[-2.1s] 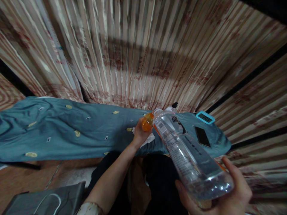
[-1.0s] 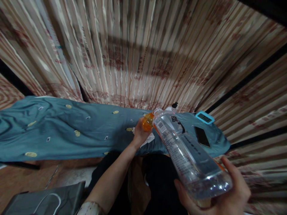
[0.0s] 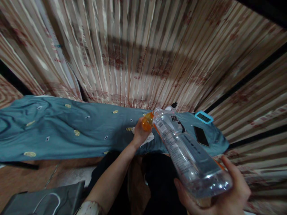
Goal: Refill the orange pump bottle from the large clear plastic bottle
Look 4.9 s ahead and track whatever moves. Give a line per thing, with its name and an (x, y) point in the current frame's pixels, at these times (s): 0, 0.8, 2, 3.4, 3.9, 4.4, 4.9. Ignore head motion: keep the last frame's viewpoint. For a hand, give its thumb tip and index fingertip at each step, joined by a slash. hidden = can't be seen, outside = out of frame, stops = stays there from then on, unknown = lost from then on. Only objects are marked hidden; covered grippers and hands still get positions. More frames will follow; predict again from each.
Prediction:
large clear plastic bottle: (189, 153) (189, 154) (186, 155) (184, 154) (181, 151) (181, 151) hidden
left hand: (151, 127)/(147, 120) (151, 127)/(147, 120) (152, 126)/(146, 121) (151, 125)/(145, 122) (150, 125)/(144, 121) (151, 124)/(145, 113) (153, 123)/(146, 113)
right hand: (176, 178)/(229, 158) (177, 177)/(229, 158) (172, 175)/(223, 155) (170, 174)/(220, 158) (172, 168)/(193, 146) (173, 160)/(188, 141) unknown

